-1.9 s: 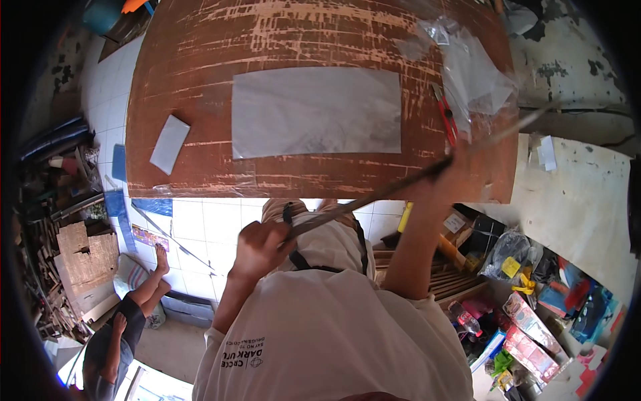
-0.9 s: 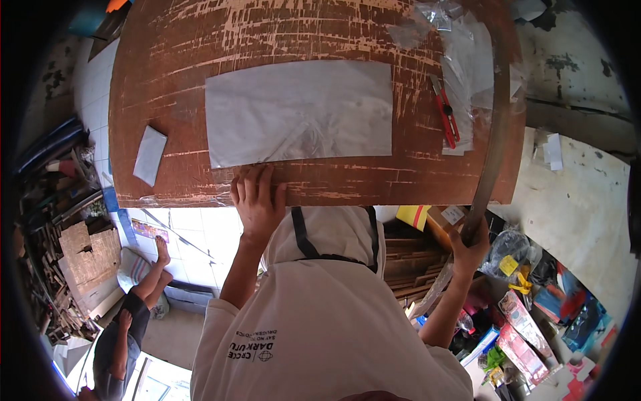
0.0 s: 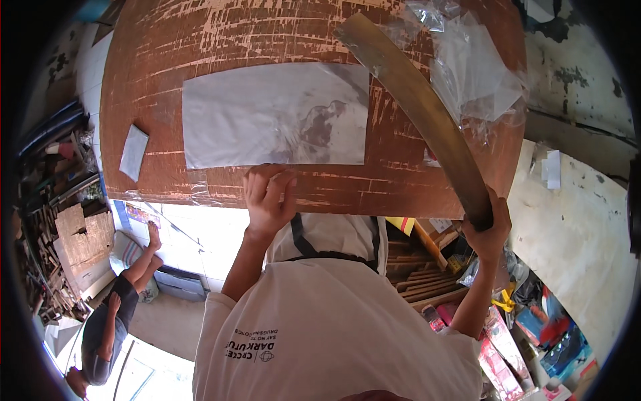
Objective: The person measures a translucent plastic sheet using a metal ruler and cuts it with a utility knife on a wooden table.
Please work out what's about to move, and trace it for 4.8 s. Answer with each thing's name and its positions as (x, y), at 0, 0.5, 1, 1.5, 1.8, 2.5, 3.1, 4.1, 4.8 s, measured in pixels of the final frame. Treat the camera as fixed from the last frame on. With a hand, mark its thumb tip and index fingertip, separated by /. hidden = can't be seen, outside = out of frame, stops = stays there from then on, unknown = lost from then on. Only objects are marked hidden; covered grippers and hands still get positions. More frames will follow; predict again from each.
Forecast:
long wide tarnished brown metal ruler: (456, 160) (424, 142) (419, 157) (403, 168) (374, 187) (333, 221) (347, 178) (367, 181) (362, 212)
left hand: (289, 178)/(291, 173) (281, 190)/(282, 185) (279, 190)/(283, 201) (263, 196)/(270, 194) (258, 178)/(261, 183) (268, 220)/(265, 215) (206, 234)/(212, 241) (221, 236)/(222, 234) (263, 164)/(265, 155)
right hand: (472, 214)/(487, 185) (416, 210)/(435, 181) (418, 229)/(405, 191) (393, 232)/(395, 198) (344, 253)/(365, 227) (298, 274)/(323, 264) (319, 245)/(342, 226) (330, 241)/(360, 226) (332, 262)/(359, 251)

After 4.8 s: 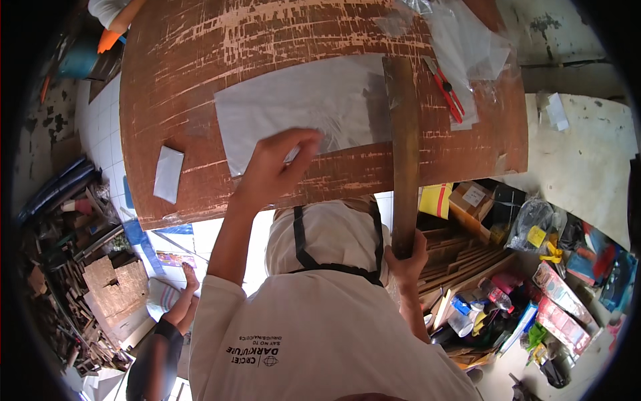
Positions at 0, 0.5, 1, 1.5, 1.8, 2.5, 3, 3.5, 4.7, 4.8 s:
long wide tarnished brown metal ruler: (406, 190) (409, 207) (417, 206) (403, 213) (363, 219) (336, 221) (338, 221) (336, 221) (337, 214) (337, 214)
left hand: (315, 148)/(315, 141) (333, 133)/(342, 128) (329, 148)/(338, 142) (330, 147)/(340, 138) (330, 140)/(339, 122) (323, 140)/(333, 135) stops
right hand: (389, 247)/(412, 229) (380, 263)/(404, 252) (382, 267)/(408, 252) (376, 273)/(402, 257) (353, 284)/(384, 262) (337, 285)/(358, 268) (340, 285)/(361, 266) (337, 283)/(359, 264) (330, 274)/(361, 257) (330, 274)/(361, 257)

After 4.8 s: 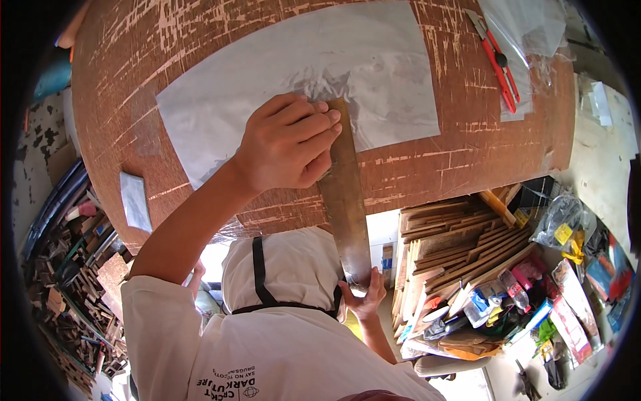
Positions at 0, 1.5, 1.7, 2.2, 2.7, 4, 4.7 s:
long wide tarnished brown metal ruler: (347, 211) (347, 207) (348, 208) (388, 211) (531, 167) outside outside
left hand: (319, 139)/(332, 131) (318, 134)/(332, 129) (319, 133)/(332, 130) (322, 140)/(332, 123) (340, 133)/(340, 127) (310, 255)/(313, 252) (238, 248)/(235, 254)
right hand: (340, 281)/(375, 266) (343, 277)/(370, 262) (344, 277)/(370, 262) (372, 286)/(404, 272) (508, 226)/(545, 176) outside outside

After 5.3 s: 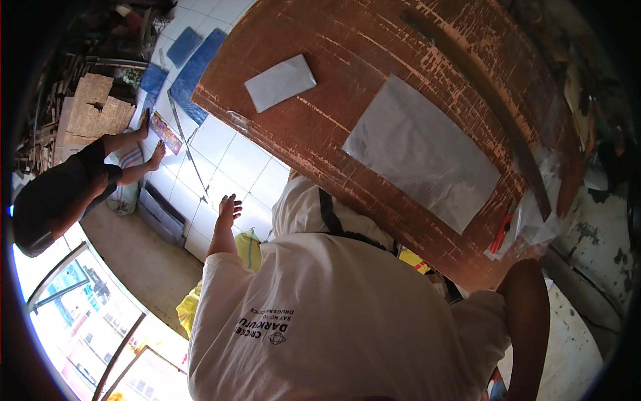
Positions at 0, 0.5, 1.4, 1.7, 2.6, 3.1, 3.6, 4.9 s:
left hand: (234, 195)/(226, 195) (233, 194)/(224, 195) (235, 185)/(230, 185) (242, 192)/(238, 191) (243, 186)/(241, 184) (216, 167)/(221, 177) (157, 393)/(195, 344) outside
right hand: outside outside (407, 267)/(393, 238) (366, 91)/(375, 72) (414, 151)/(418, 140) (476, 246)/(474, 237) (472, 242)/(470, 235) (469, 234)/(462, 226)

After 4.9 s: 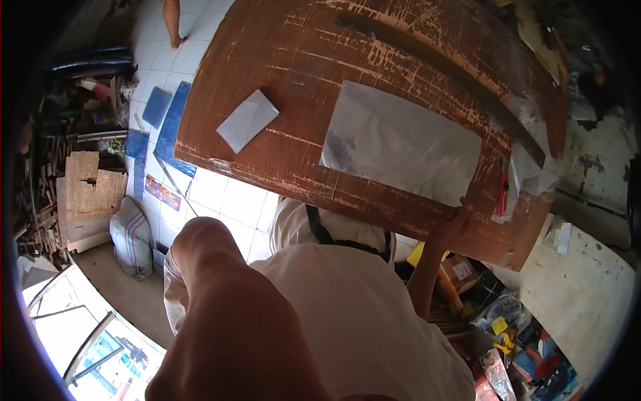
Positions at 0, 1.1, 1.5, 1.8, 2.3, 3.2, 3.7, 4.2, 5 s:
narrow silver steel ruler: hidden hidden hidden hidden hidden (257, 30) (291, 47) (353, 19) (453, 262)
left hand: outside (432, 276)/(406, 278) outside outside (316, 300)/(349, 281) (270, 151)/(294, 134) (281, 151)/(300, 135) (285, 151)/(302, 137) (386, 165)/(391, 160)
right hand: (469, 206)/(460, 200) (468, 193)/(465, 188) (500, 397)/(504, 396) outside (506, 253)/(495, 237) (310, 71)/(323, 43) (299, 53)/(307, 44) (365, 23)/(362, 14) (416, 279)/(418, 273)

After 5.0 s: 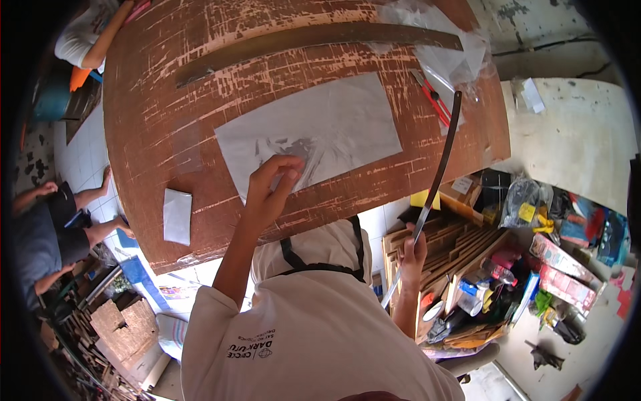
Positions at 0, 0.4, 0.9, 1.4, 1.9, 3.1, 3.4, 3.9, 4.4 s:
narrow silver steel ruler: (429, 204) (428, 215) (398, 219) (381, 196) (416, 197) (437, 200) (418, 206) (476, 164) (439, 122)
left hand: (296, 172)/(299, 163) (335, 146)/(340, 138) (347, 150)/(347, 125) (217, 204)/(230, 208) (250, 220)/(272, 199) (336, 156)/(339, 147) (334, 157)/(339, 148) (337, 168)/(341, 160) (355, 181)/(358, 167)
right hand: (407, 238)/(407, 230) (400, 236)/(399, 240) (391, 237)/(383, 235) (417, 209)/(433, 198) (485, 174)/(479, 162) (430, 206)/(437, 190) (415, 214)/(422, 196) (483, 175)/(482, 154) (436, 139)/(423, 126)

